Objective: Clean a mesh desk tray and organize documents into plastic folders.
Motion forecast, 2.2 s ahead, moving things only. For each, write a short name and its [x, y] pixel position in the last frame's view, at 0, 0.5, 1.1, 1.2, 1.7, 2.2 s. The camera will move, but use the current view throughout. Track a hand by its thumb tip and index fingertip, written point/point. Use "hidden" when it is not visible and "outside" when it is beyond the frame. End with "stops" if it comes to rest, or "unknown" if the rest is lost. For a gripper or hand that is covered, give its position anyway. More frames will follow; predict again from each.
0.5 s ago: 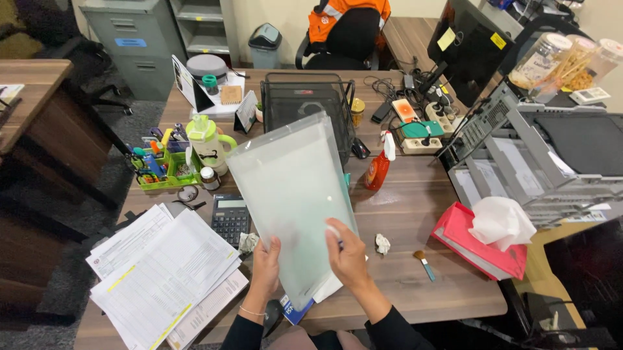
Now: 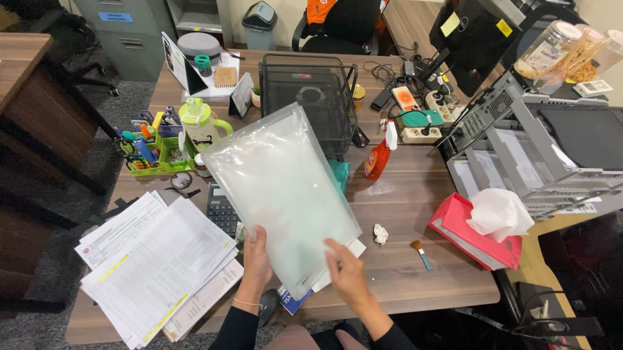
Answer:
translucent white plastic folder: [282, 197] [281, 196] [285, 219] [283, 217] [281, 222] [272, 219]
small white and blue spray bottle: [337, 262] [350, 267] [386, 258] [367, 258] [368, 211] [357, 226]
left hand: [260, 226]/[269, 217] [253, 224]/[266, 219] [287, 237]/[304, 234] [288, 238]/[315, 236] [289, 244]/[319, 246] [291, 242]/[320, 243]
right hand: [326, 252]/[325, 240] [341, 262]/[345, 247] [397, 254]/[403, 235] [370, 258]/[374, 236] [360, 213]/[367, 192] [347, 225]/[349, 212]

